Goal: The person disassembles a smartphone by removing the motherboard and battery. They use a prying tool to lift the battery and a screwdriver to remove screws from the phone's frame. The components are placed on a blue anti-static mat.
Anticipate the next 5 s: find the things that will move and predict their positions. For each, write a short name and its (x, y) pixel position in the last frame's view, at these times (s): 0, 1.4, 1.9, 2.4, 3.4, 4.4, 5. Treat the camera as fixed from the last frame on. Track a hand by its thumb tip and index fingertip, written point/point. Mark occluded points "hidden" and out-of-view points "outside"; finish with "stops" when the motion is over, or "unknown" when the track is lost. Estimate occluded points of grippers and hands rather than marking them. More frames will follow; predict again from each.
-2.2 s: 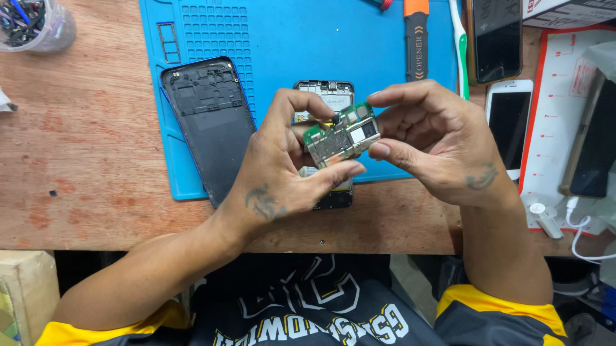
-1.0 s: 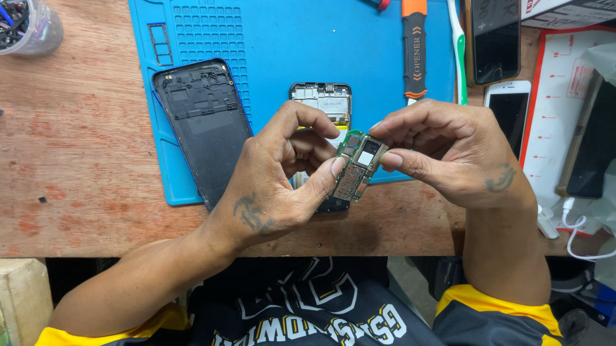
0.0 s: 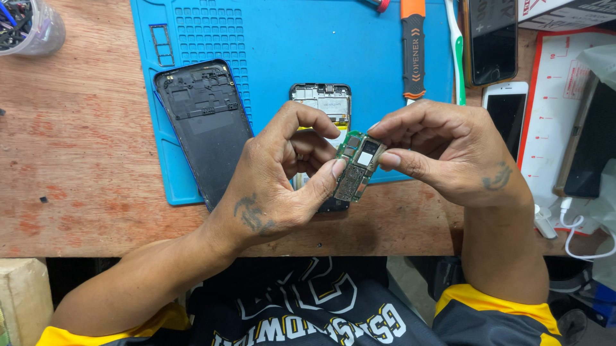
green phone motherboard: (356, 166) (338, 124) (350, 128) (354, 115) (363, 124) (356, 123) (350, 114)
left hand: (342, 167)/(333, 135) (321, 120)/(300, 68) (339, 135)/(321, 77) (351, 146)/(332, 107) (351, 155)/(331, 134) (347, 144)/(320, 129) (340, 132)/(317, 108)
right hand: (385, 161)/(378, 133) (366, 147)/(375, 107) (367, 132)/(374, 120) (357, 131)/(371, 111) (368, 131)/(380, 122) (363, 117)/(374, 115) (362, 121)/(380, 102)

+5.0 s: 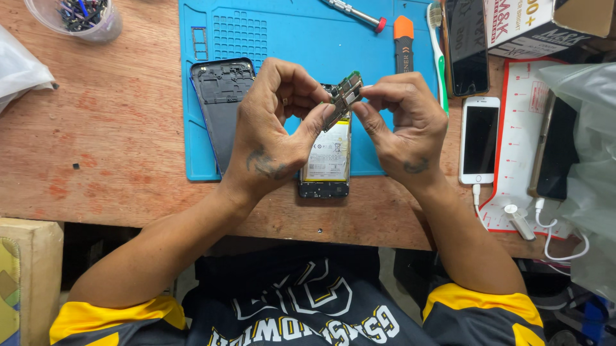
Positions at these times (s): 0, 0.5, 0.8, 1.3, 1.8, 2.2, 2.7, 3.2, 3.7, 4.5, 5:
green phone motherboard: (341, 99) (336, 98) (330, 100) (321, 103) (322, 107) (322, 110) stops
left hand: (332, 111)/(314, 89) (324, 97)/(310, 58) (331, 107)/(296, 39) (325, 120)/(323, 71) (324, 122)/(322, 68) (319, 127)/(324, 61) (318, 130)/(324, 61) (315, 128)/(324, 65) (318, 126)/(325, 65) (317, 130)/(325, 63) (312, 134)/(321, 67)
right hand: (350, 109)/(364, 92) (348, 109)/(358, 101) (353, 113)/(349, 117) (345, 114)/(354, 103) (338, 120)/(339, 109) (336, 123)/(337, 114) (337, 126)/(334, 113) stops

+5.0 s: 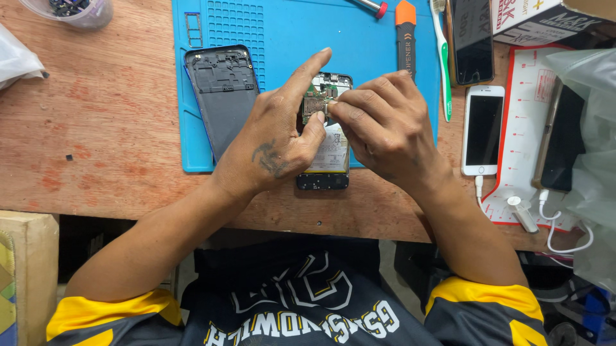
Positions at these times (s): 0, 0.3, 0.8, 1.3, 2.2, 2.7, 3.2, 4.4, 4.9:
green phone motherboard: (320, 103) (320, 103) (321, 103) (322, 99) (321, 96) (322, 98) (323, 101) (327, 106) (329, 115)
left hand: (312, 125)/(323, 54) (316, 122)/(326, 50) (320, 122)/(329, 50) (320, 117)/(329, 49) (316, 112)/(327, 47) (318, 113)/(328, 49) (319, 113)/(326, 51) (340, 101)/(334, 61) (338, 95)/(351, 78)
right hand: (336, 114)/(333, 105) (334, 114)/(333, 107) (336, 113)/(334, 104) (334, 111)/(332, 98) (338, 103)/(342, 99) (345, 108)/(352, 101) (347, 110)/(350, 104) (341, 125)/(342, 116) (339, 132)/(346, 123)

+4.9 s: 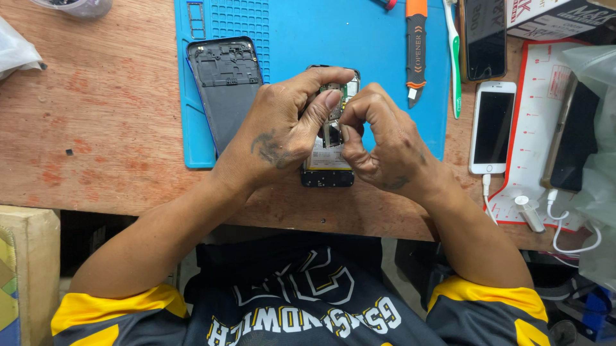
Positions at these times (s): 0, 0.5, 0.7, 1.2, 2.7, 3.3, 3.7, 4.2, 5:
green phone motherboard: (334, 113) (341, 115) (343, 113) (342, 111) (336, 72) (331, 61) (338, 63) (332, 40) (349, 15)
small pale adhesive strip: hidden (351, 117) (366, 113) (394, 92) hidden hidden hidden hidden hidden
orange and grey opener pry tool: (416, 46) (416, 46) (416, 46) (416, 46) (429, 47) (436, 21) stops
left hand: (344, 92)/(357, 75) (343, 96)/(362, 78) (344, 93)/(367, 68) (341, 94)/(358, 67) (332, 59)/(338, 25) (320, 44)/(319, 50) (329, 47)/(323, 54) (323, 31)/(308, 8) (331, 49)/(342, 30)
right hand: (343, 130)/(351, 122) (362, 116)/(364, 116) (377, 113)/(379, 110) (404, 90)/(405, 91) (420, 99)/(429, 86) (460, 253)/(447, 243) (429, 288)/(416, 275) (378, 84)/(392, 42) (332, 65)/(343, 51)

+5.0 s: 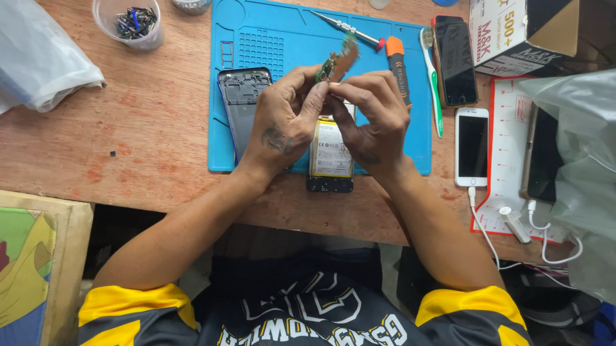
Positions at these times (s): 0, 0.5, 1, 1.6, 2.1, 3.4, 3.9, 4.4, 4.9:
green phone motherboard: (338, 63) (343, 73) (349, 78) (348, 80) (342, 72) (340, 76) (338, 63) (288, 24) outside
small black camera module: hidden hidden hidden (343, 92) (343, 90) (336, 92) (325, 87) (270, 63) (225, 7)
left hand: (327, 85)/(335, 74) (330, 93)/(342, 83) (333, 102)/(345, 83) (335, 102)/(346, 88) (326, 92)/(327, 85) (330, 92)/(331, 89) (321, 83)/(321, 82) (275, 48)/(275, 50) outside
right hand: (328, 97)/(335, 85) (335, 94)/(340, 83) (338, 99)/(344, 90) (336, 100)/(347, 96) (338, 96)/(354, 85) (331, 101)/(342, 93) (326, 93)/(335, 86) (280, 63)/(289, 60) (235, 14)/(242, 4)

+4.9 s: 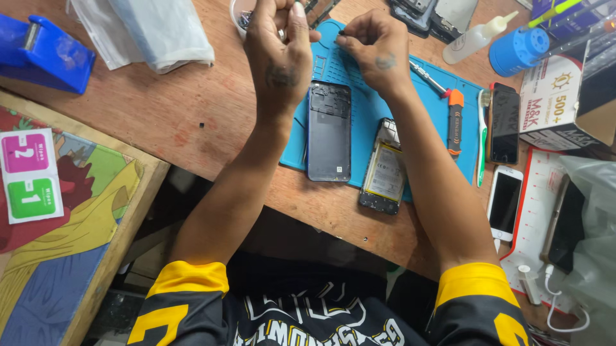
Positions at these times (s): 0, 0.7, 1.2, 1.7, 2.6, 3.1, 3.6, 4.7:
green phone motherboard: (320, 10) hidden hidden (395, 73) (412, 85) (417, 88) (417, 94) (417, 88)
small black camera module: (342, 34) (360, 13) stops
right hand: (342, 40)/(351, 34) (420, 172)/(428, 155) (456, 269)/(458, 253) (433, 149)/(441, 131) (421, 95)/(436, 80) (415, 96)/(424, 86) (413, 100)/(422, 96) (414, 97)/(430, 88)

